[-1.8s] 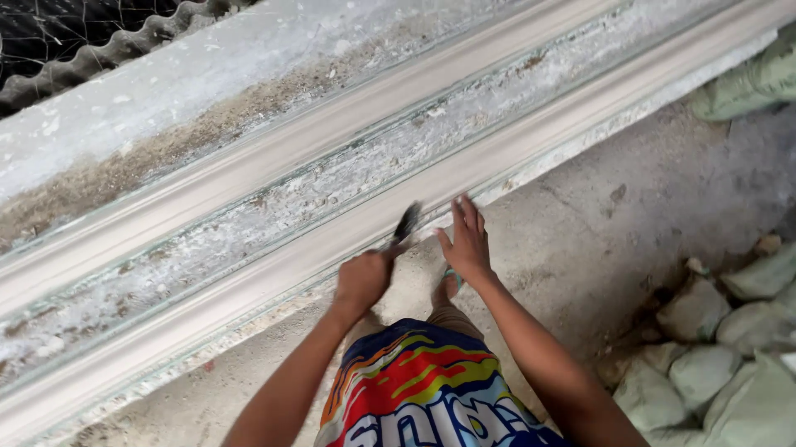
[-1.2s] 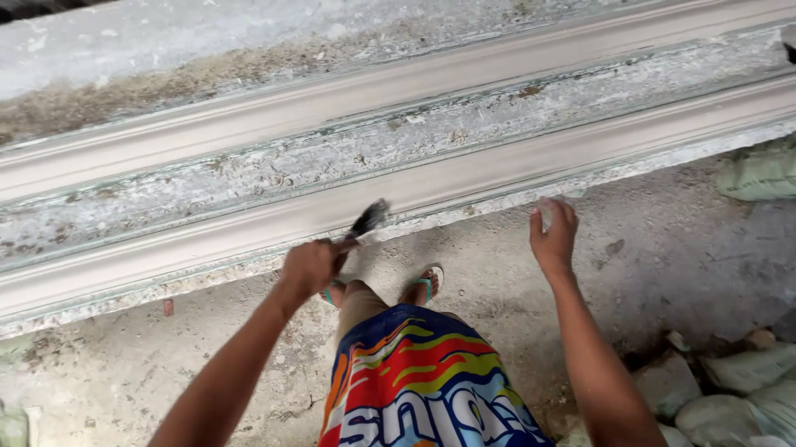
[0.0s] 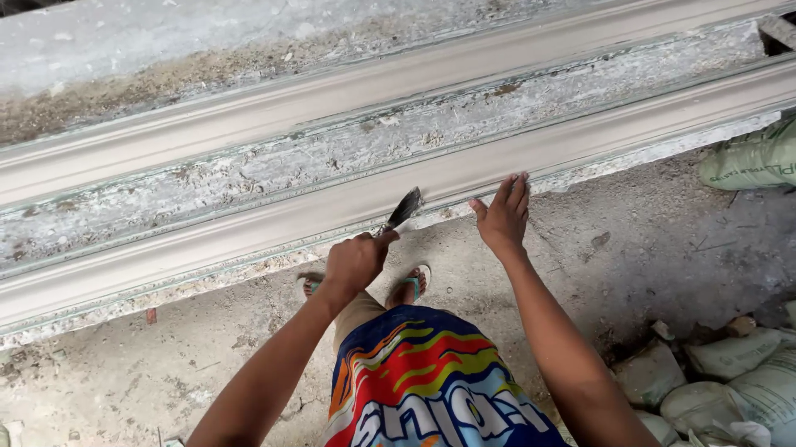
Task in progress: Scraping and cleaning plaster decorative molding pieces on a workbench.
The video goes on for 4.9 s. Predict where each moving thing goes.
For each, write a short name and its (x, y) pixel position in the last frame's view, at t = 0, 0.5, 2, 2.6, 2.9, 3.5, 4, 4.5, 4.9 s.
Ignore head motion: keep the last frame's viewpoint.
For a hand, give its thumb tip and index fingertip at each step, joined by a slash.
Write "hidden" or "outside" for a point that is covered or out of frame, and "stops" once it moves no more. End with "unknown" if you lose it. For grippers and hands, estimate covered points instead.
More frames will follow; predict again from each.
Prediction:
metal putty knife with dark handle: (391, 223) (389, 225) (431, 212) (443, 210) (456, 206) (471, 205) (453, 225) (420, 228) (420, 232)
left hand: (385, 245)/(395, 233) (381, 249)/(393, 237) (416, 235)/(431, 225) (432, 235)/(444, 224) (447, 229)/(458, 221) (461, 227)/(476, 216) (438, 265)/(453, 237) (410, 248)/(410, 219) (404, 249)/(408, 229)
right hand: (472, 199)/(514, 174) (471, 200)/(515, 175) (468, 202)/(509, 176) (465, 207)/(508, 178) (466, 208)/(507, 179) (470, 220)/(510, 182) (461, 225)/(503, 190) (453, 243)/(463, 232) (445, 275)/(447, 284)

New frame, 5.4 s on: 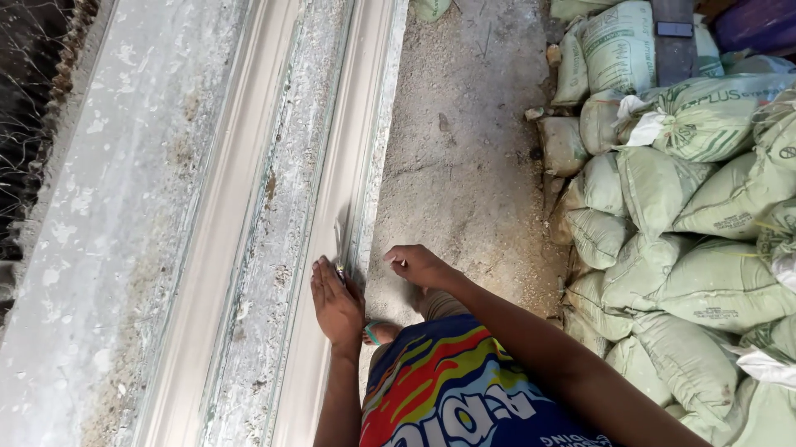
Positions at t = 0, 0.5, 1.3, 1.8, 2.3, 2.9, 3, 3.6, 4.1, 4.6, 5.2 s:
metal putty knife with dark handle: (340, 255) (352, 250) (362, 218) (361, 215) (365, 207) (373, 181) (370, 187) (367, 172) (369, 179) (368, 178) (371, 184)
left hand: (344, 276)/(324, 259) (355, 272)/(341, 257) (372, 242)/(357, 226) (375, 241)/(370, 226) (381, 231)/(374, 215) (388, 204)/(383, 190) (384, 210)/(380, 195) (382, 194)/(378, 181) (383, 199)/(380, 186) (381, 200)/(376, 188) (384, 212)/(378, 196)
right hand: (391, 267)/(386, 258) (391, 206)/(389, 187) (376, 170)/(382, 122) (377, 164)/(380, 116) (377, 161)/(380, 113) (381, 164)/(382, 117) (380, 163)/(381, 116) (399, 152)/(374, 121) (403, 148)/(373, 123) (402, 143)/(381, 123) (408, 102)/(398, 62)

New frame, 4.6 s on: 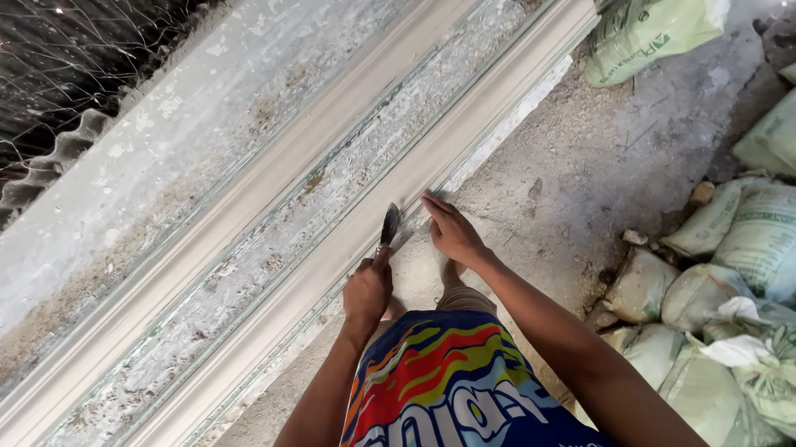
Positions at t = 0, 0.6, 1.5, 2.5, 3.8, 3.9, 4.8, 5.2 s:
metal putty knife with dark handle: (386, 240) (385, 247) (402, 224) (408, 209) (413, 210) (431, 192) (474, 171) (486, 163)
left hand: (386, 265)/(388, 252) (382, 277)/(386, 260) (405, 253)/(405, 233) (411, 236)/(416, 219) (412, 233)/(402, 216) (432, 213)/(422, 199) (480, 192)/(463, 176) (491, 185)/(472, 169)
right hand: (433, 223)/(424, 196) (456, 192)/(464, 157) (459, 194)/(454, 158) (458, 191)/(442, 160) (479, 179)/(469, 146) (482, 174)/(471, 146) (574, 98)/(578, 56) (586, 96)/(580, 56)

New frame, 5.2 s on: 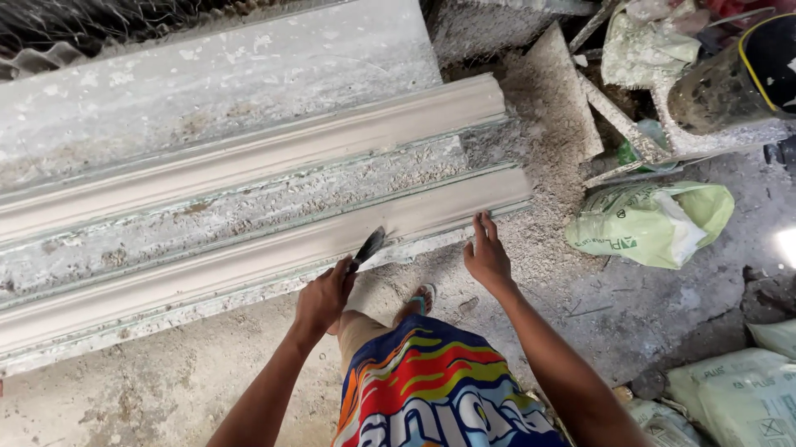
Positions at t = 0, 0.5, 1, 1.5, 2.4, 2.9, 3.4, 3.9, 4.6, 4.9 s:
metal putty knife with dark handle: (361, 257) (360, 254) (383, 248) (383, 249) (401, 242) (415, 238) (423, 238) (414, 241) (424, 240) (434, 237)
left hand: (355, 276)/(349, 256) (353, 272)/(349, 257) (377, 266)/(370, 249) (375, 269)/(367, 249) (396, 261)/(388, 245) (408, 255)/(402, 239) (419, 256)/(411, 245) (408, 258)/(401, 251) (418, 258)/(411, 246) (428, 254)/(422, 241)
right hand: (469, 245)/(477, 214) (469, 242)/(480, 210) (468, 241)/(477, 210) (468, 242)/(471, 216) (467, 242)/(471, 214) (468, 243)/(473, 217) (467, 242)/(472, 216) (471, 239)/(477, 218) (482, 219)/(522, 185) (479, 220)/(518, 188)

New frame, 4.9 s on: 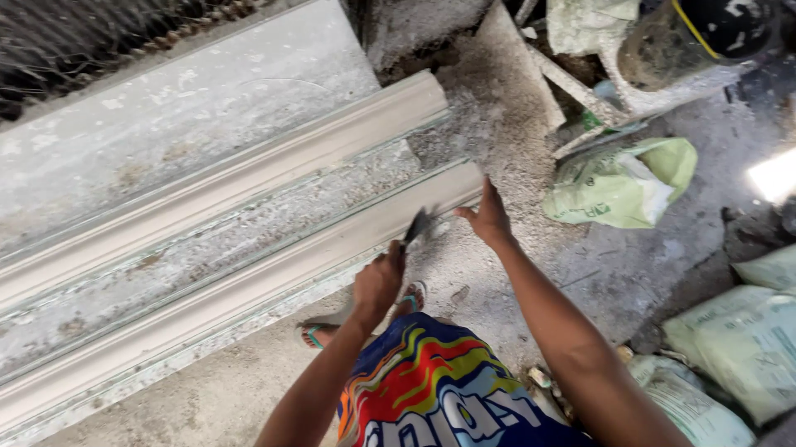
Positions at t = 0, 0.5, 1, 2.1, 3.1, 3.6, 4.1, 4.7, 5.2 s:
metal putty knife with dark handle: (408, 237) (410, 237) (420, 235) (443, 218) (441, 224) (458, 217) (444, 217) (442, 166) (372, 143)
left hand: (404, 256)/(397, 243) (406, 255)/(400, 245) (416, 253)/(408, 242) (441, 236)/(431, 226) (440, 241)/(429, 232) (456, 232)/(446, 229) (444, 232)/(434, 229) (449, 171)/(452, 157) (360, 165)/(361, 164)
right hand: (454, 211)/(489, 173) (454, 213)/(487, 176) (456, 214)/(477, 181) (463, 214)/(478, 188) (466, 217)/(482, 192) (464, 218)/(471, 198) (476, 229)/(487, 205) (496, 257)/(497, 253) (484, 262)/(484, 256)

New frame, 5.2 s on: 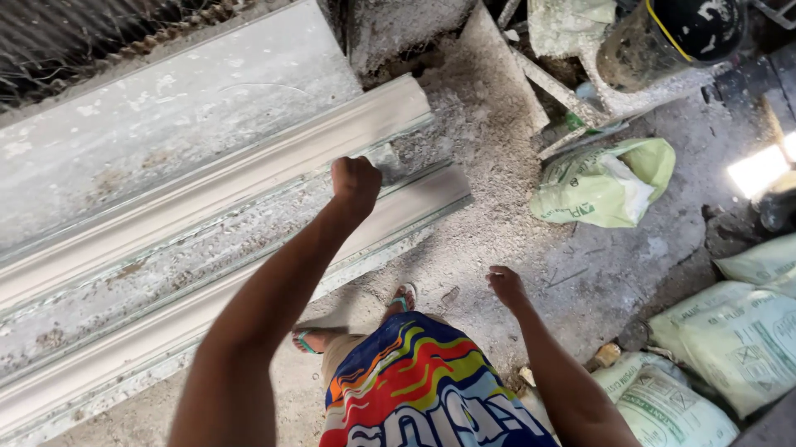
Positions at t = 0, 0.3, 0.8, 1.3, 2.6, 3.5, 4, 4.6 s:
metal putty knife with dark handle: (377, 161) (330, 229) (214, 407) outside outside outside outside outside
left hand: (365, 185)/(366, 183) (330, 250)/(322, 223) (237, 423)/(213, 415) outside outside outside outside outside
right hand: (490, 275)/(490, 268) (464, 241)/(467, 239) (397, 261)/(424, 236) outside/(183, 445) outside outside outside outside

